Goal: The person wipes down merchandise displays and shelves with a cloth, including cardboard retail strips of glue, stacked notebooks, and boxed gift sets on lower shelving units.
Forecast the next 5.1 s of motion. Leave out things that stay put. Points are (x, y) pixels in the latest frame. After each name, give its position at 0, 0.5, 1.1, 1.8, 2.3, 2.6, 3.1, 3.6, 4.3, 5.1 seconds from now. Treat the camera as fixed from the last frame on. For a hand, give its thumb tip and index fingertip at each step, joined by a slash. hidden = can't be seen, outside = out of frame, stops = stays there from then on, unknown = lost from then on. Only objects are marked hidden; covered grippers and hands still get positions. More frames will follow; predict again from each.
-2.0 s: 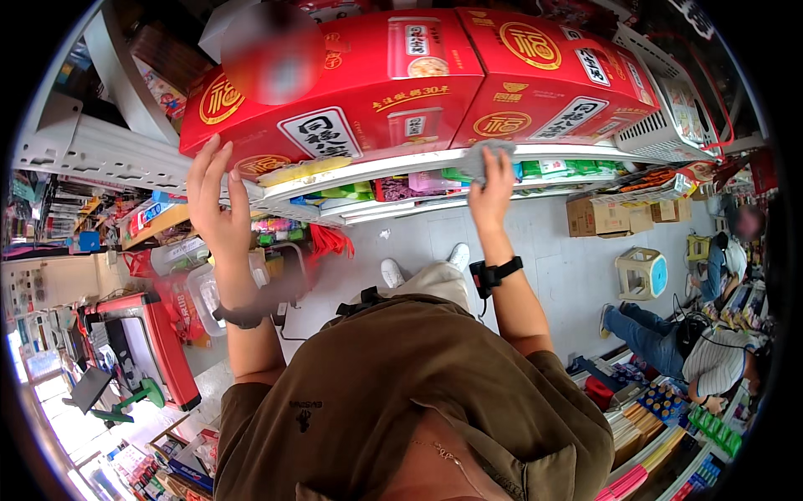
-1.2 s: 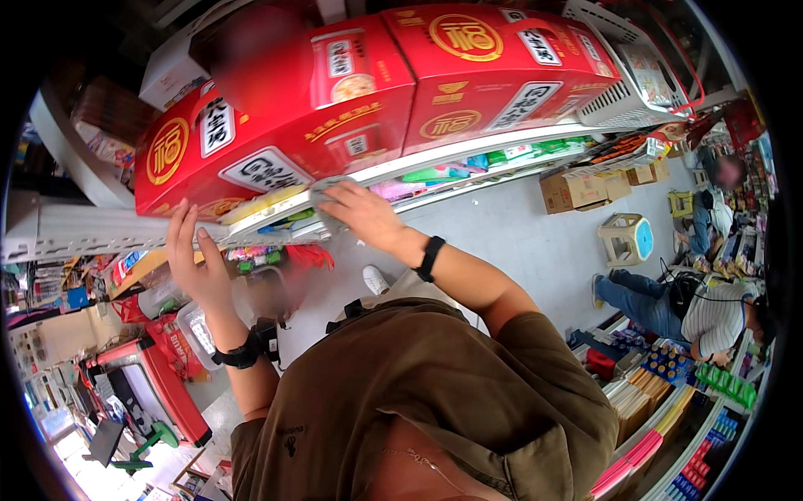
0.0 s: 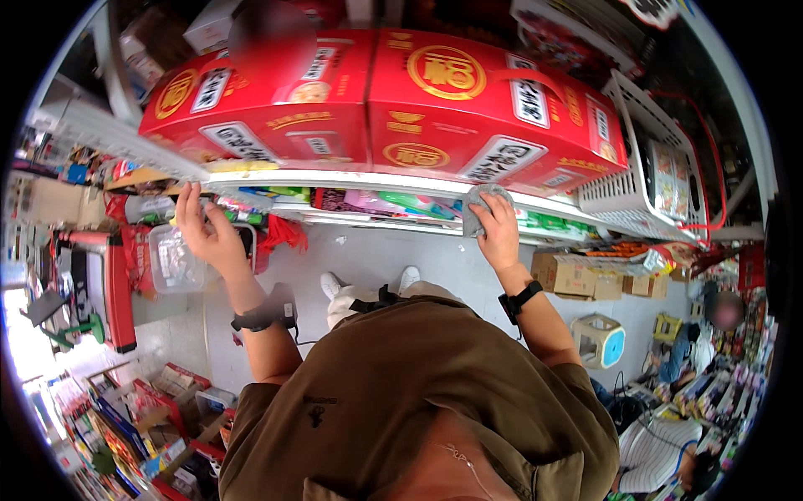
grey cleaning cloth: (482, 207) (338, 193) (228, 186) (326, 193) (457, 208) (561, 213) (550, 204) (551, 202) (557, 201) (561, 200)
left hand: (207, 204)/(195, 183) (142, 244)/(130, 228) (121, 289)/(110, 277) (142, 267)/(134, 252) (201, 262)/(192, 245) (225, 276)/(214, 258) (213, 276)/(201, 259) (183, 277)/(171, 263) (169, 302)/(157, 290) (171, 290)/(160, 277)
right hand: (486, 228)/(476, 207) (353, 214)/(331, 199) (245, 204)/(228, 198) (342, 216)/(318, 199) (468, 230)/(451, 208) (541, 225)/(558, 202) (534, 220)/(550, 197) (540, 216)/(555, 195) (548, 209)/(564, 189) (552, 205)/(567, 190)

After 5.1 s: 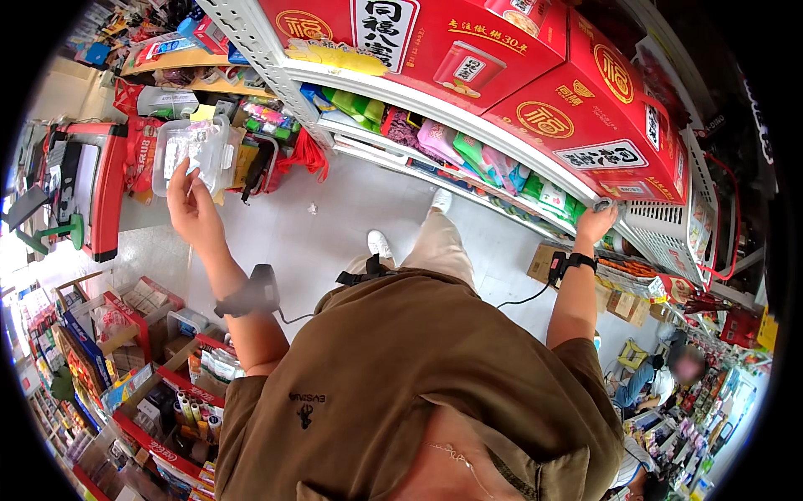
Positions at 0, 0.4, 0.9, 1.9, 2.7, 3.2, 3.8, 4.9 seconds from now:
grey cleaning cloth: (605, 205) (603, 206) (606, 205) (378, 156) (361, 104) (506, 167) (604, 210) (667, 263)
left hand: (195, 181)/(186, 163) (213, 172)/(206, 150) (202, 209)/(192, 190) (350, 141)/(354, 131) (361, 95)/(348, 88) (514, 163)/(503, 144) (522, 180)/(523, 176) (664, 235)/(684, 233)
right hand: (596, 207)/(612, 199) (594, 208)/(612, 201) (596, 206)/(610, 200) (403, 139)/(381, 132) (495, 191)/(483, 177) (537, 204)/(528, 192) (590, 226)/(603, 213) (656, 257)/(664, 263)

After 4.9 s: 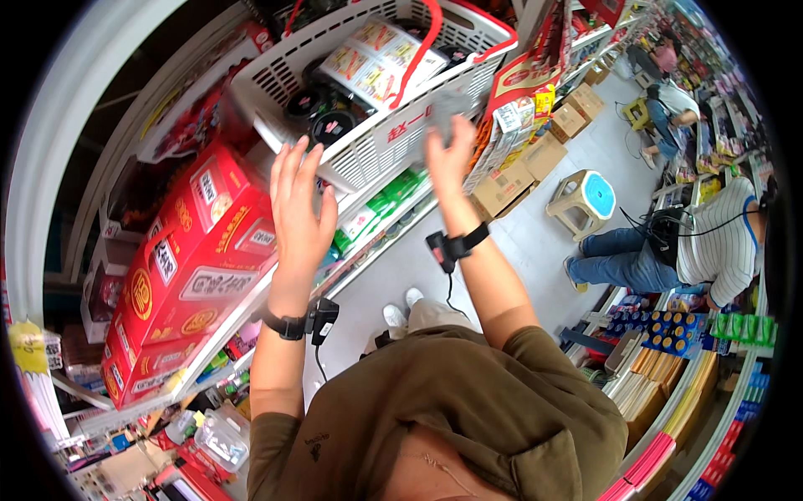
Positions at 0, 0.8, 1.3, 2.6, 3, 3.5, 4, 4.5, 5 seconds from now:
grey cleaning cloth: (444, 118) (473, 80) (458, 108) (313, 245) (251, 307) (211, 363) (198, 382) (200, 422) (126, 399)
white shopping basket with red handles: (370, 88) (386, 80) (391, 84) (353, 118) stops
left hand: (322, 188)/(319, 149) (319, 168)/(303, 157) (314, 162)/(304, 159) (260, 430)/(239, 432) (276, 487)/(260, 491) (252, 490)/(240, 494) (230, 473)/(220, 476) (198, 433)/(198, 422) (141, 405)/(132, 403)
right hand: (425, 140)/(443, 123) (448, 111)/(462, 78) (436, 120)/(453, 103) (312, 257)/(319, 227) (256, 317)/(251, 292) (219, 368)/(205, 355) (202, 386)/(190, 370) (203, 420)/(192, 411) (201, 401)/(196, 392)

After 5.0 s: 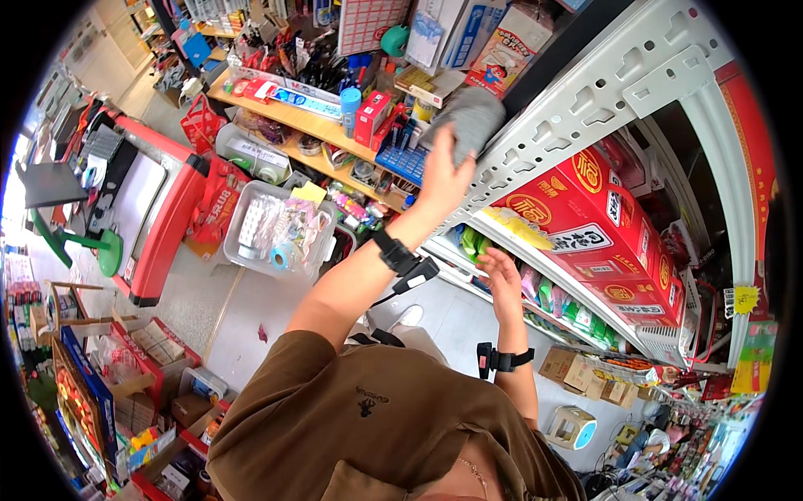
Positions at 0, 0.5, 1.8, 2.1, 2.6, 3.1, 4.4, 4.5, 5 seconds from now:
grey cleaning cloth: (465, 121) (428, 122) (449, 159) (453, 125) (430, 187) (520, 215) (330, 222) (271, 232) (143, 291)
left hand: (467, 159)/(455, 131) (435, 143)/(430, 129) (431, 187)/(451, 176) (441, 148)/(448, 134) (423, 213)/(431, 195) (393, 252)/(397, 221) (220, 329)/(209, 312) (199, 343)/(189, 329) (126, 387)/(120, 379)
right hand: (489, 266)/(487, 250) (490, 271)/(487, 259) (466, 265)/(466, 254) (468, 277)/(467, 266) (472, 288)/(469, 278) (521, 227)/(547, 212) (332, 226)/(332, 211) (273, 239)/(276, 223) (152, 294)/(141, 295)

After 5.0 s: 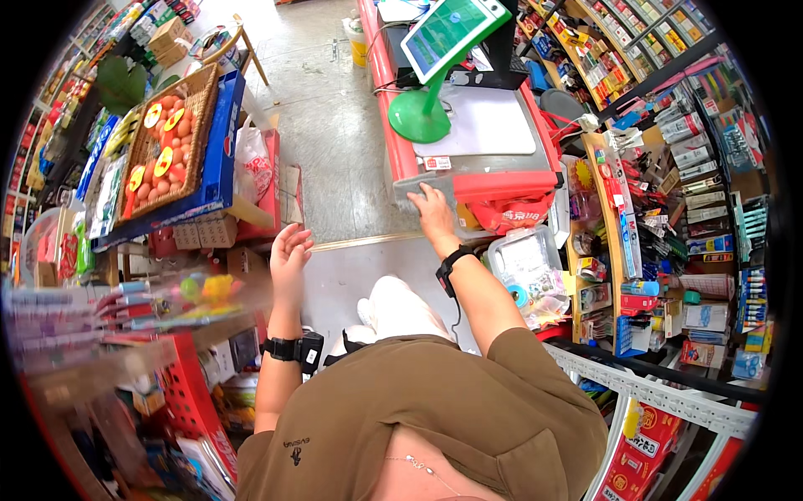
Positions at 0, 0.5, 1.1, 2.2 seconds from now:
grey cleaning cloth: (420, 193) (502, 182) (436, 223) (364, 29)
left hand: (301, 246)/(296, 227) (308, 127)/(307, 115) (363, 50)/(359, 43) outside
right hand: (425, 207)/(414, 192) (501, 201)/(502, 181) (437, 225)/(442, 219) (364, 28)/(372, 28)

